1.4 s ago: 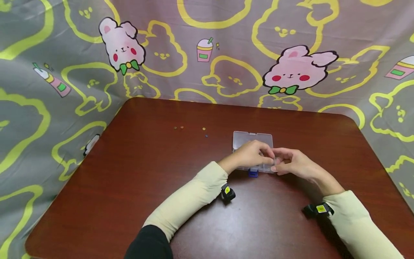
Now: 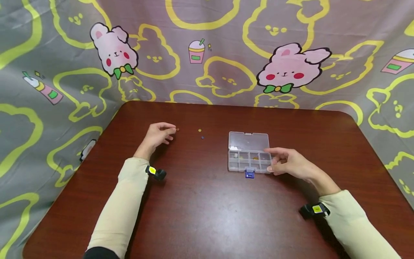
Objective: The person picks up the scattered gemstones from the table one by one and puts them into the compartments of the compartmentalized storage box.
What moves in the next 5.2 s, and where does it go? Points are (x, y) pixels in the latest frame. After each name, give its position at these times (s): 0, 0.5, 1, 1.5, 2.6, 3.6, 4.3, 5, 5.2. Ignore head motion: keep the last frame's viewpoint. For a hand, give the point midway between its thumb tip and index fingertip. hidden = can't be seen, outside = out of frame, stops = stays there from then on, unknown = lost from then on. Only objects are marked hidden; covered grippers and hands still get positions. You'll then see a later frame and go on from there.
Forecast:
left hand: (175, 128) (169, 128) (171, 128) (172, 130) (172, 131) (186, 137) (217, 147) (235, 159) (238, 161)

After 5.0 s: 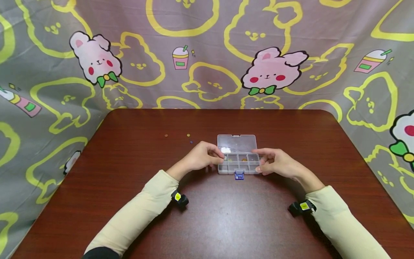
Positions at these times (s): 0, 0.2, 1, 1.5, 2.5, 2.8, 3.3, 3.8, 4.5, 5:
left hand: (223, 161) (226, 163) (228, 166) (223, 163) (175, 139) (165, 134) stops

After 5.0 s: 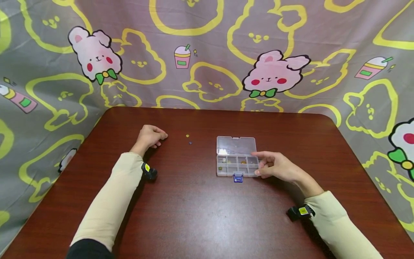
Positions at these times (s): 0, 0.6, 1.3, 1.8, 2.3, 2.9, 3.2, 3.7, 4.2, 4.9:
left hand: (165, 136) (166, 135) (170, 140) (184, 146) (201, 156) (224, 162) (231, 163) (236, 164) stops

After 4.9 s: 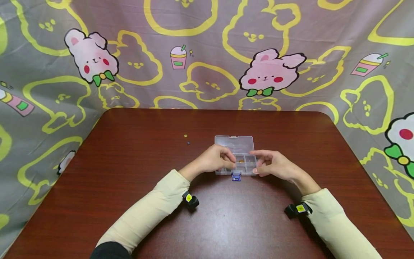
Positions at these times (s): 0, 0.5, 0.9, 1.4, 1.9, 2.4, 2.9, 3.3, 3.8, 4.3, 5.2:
left hand: (236, 166) (234, 165) (227, 163) (213, 156) (194, 147) (187, 142) (189, 142) stops

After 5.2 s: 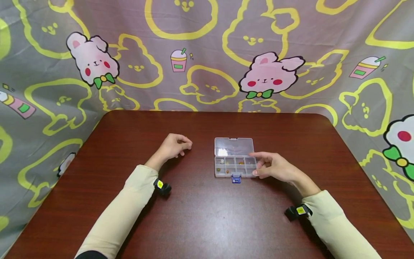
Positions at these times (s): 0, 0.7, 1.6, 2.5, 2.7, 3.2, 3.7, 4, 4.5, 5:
left hand: (191, 146) (201, 151) (224, 160) (243, 164) (244, 164) (246, 165) (245, 165) (242, 163) (231, 157) (214, 150)

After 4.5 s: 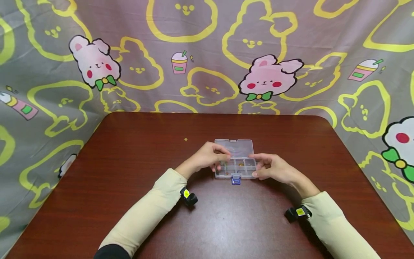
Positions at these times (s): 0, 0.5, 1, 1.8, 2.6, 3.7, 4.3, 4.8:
left hand: (231, 158) (214, 151) (199, 143) (186, 135) (187, 138) stops

